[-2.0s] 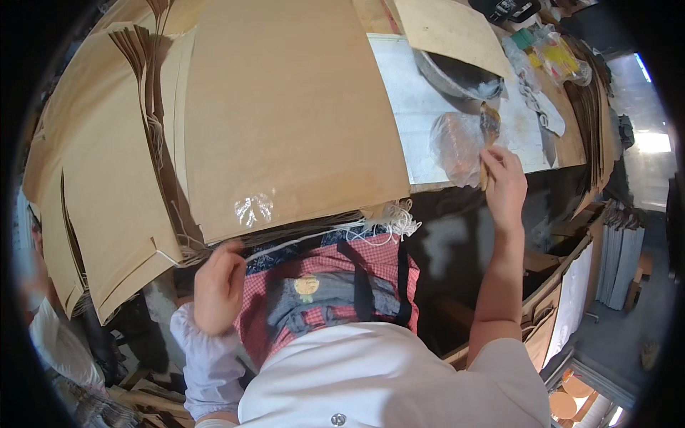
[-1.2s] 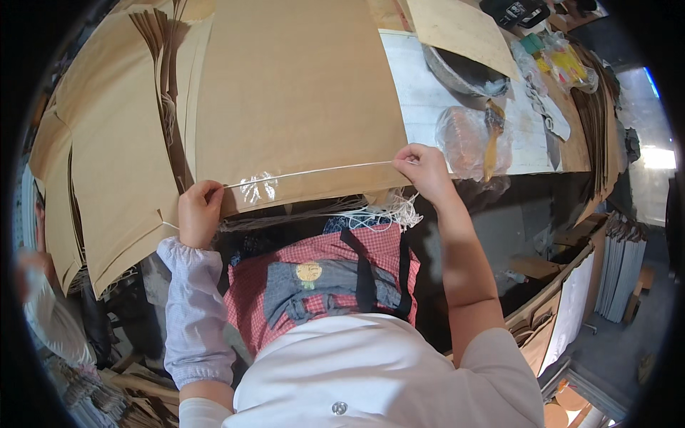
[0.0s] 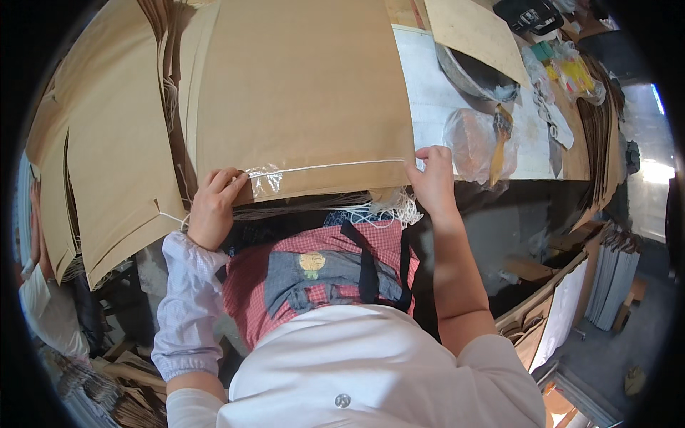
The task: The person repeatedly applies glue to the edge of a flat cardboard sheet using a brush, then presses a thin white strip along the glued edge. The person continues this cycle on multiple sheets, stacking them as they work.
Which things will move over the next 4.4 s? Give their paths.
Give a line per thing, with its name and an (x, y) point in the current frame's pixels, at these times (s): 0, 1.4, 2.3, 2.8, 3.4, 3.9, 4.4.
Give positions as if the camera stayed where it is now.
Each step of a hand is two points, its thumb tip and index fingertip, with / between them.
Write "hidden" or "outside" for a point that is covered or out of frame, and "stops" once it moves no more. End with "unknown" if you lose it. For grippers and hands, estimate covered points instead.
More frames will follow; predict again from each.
flat brown paper sheet: (305, 86) (296, 89) (303, 66) (299, 58) (321, 60) (106, 129) (116, 124)
left hand: (227, 197)/(243, 172) (231, 176)/(224, 176) (269, 201)/(224, 161) (270, 201)/(226, 162) (254, 210)/(250, 210) (88, 270)/(93, 270) (95, 225)/(81, 235)
right hand: (407, 164)/(420, 152) (389, 149)/(396, 141) (393, 155)/(408, 147) (402, 146)/(413, 132) (437, 167)/(432, 155) (200, 177)/(194, 176) (250, 229)/(240, 219)

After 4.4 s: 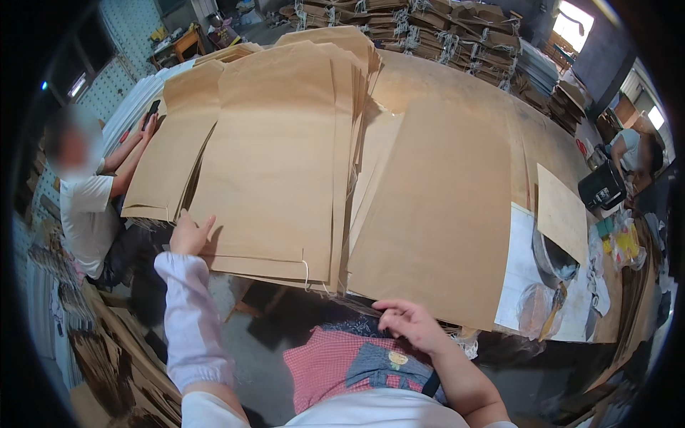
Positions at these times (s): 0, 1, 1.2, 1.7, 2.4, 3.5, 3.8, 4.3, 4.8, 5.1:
wooden-handled glue brush: (553, 310) (553, 310) (554, 306) (578, 276) (589, 277) (454, 300) (492, 308) (551, 319) stops
thin white string: hidden hidden hidden hidden hidden hidden hidden (417, 325) (422, 353) (438, 298)
left hand: (210, 217)/(187, 210) (279, 253)/(274, 226) (386, 318)/(409, 297) (407, 315)/(430, 292) (363, 317)/(361, 314) (363, 320)/(360, 312) (360, 318)/(358, 311) (366, 329)/(365, 327) (348, 327)/(355, 325) (364, 274)/(363, 271)
right hand: (381, 319)/(371, 307) (371, 353)/(350, 334) (526, 332)/(523, 319) (581, 273)/(583, 276) (601, 265)/(593, 275) (449, 296)/(451, 297) (489, 299)/(491, 303) (552, 324)/(554, 316) (471, 365)/(466, 361) (492, 312)/(493, 308)

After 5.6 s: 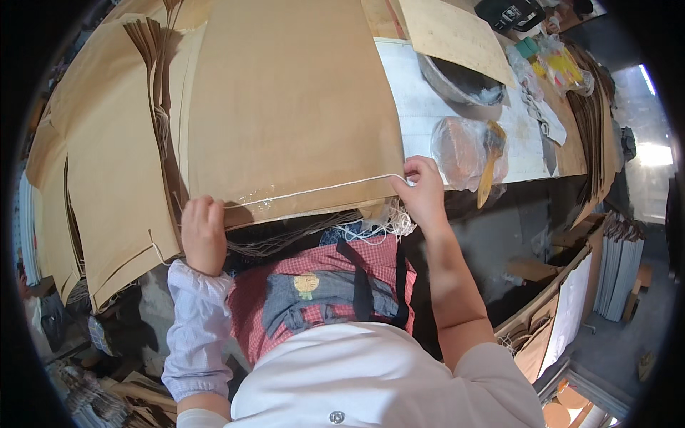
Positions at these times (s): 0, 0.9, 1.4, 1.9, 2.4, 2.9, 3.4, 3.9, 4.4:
wooden-handled glue brush: (491, 163) (491, 163) (491, 163) (491, 163) (491, 163) (491, 163) (491, 163) (491, 162) (494, 85)
flat brown paper sheet: (291, 102) (286, 104) (290, 101) (291, 77) (283, 92) (98, 164) (111, 155) stops
left hand: (218, 214)/(218, 199) (229, 199)/(221, 202) (285, 234)/(243, 186) (244, 219)/(206, 189) (213, 254)/(209, 257) (90, 287)/(94, 292) (151, 258)/(134, 241) (213, 196)/(200, 174) (270, 253)/(264, 249)
right hand: (398, 178)/(408, 165) (375, 168)/(382, 164) (331, 206)/(349, 162) (401, 156)/(411, 141) (410, 188)/(405, 176) (173, 209)/(171, 210) (355, 202)/(354, 162) (497, 183)/(489, 161) (497, 76)/(504, 87)

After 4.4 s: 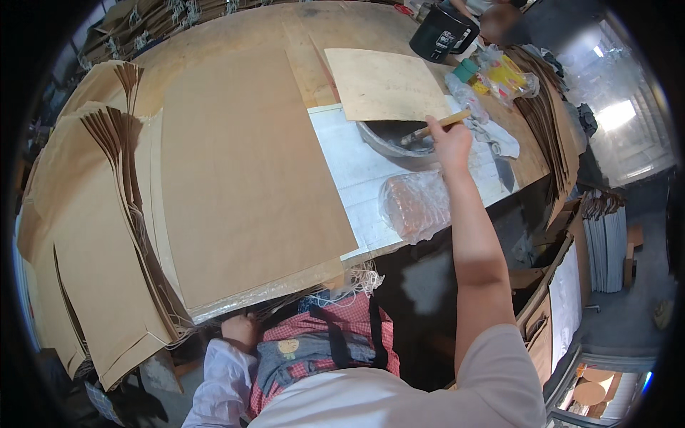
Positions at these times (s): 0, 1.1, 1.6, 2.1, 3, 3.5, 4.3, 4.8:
wooden-handled glue brush: (433, 127) (239, 279) (329, 237) (435, 204) stops
thin white string: hidden hidden hidden (274, 308) (270, 255) (276, 254) (264, 260) hidden
left hand: (257, 323)/(251, 320) (227, 324)/(222, 316) (222, 327)/(220, 316) (217, 323)/(216, 322) (199, 283)/(196, 281) (204, 290)/(205, 281) (214, 299)/(214, 280) (209, 273)/(199, 270)
right hand: (434, 118)/(444, 125) (232, 285)/(228, 278) (317, 236)/(323, 235) (434, 206)/(435, 191) (343, 231)/(347, 225) (347, 233)/(357, 218) (333, 241)/(331, 232) (322, 227)/(325, 210)

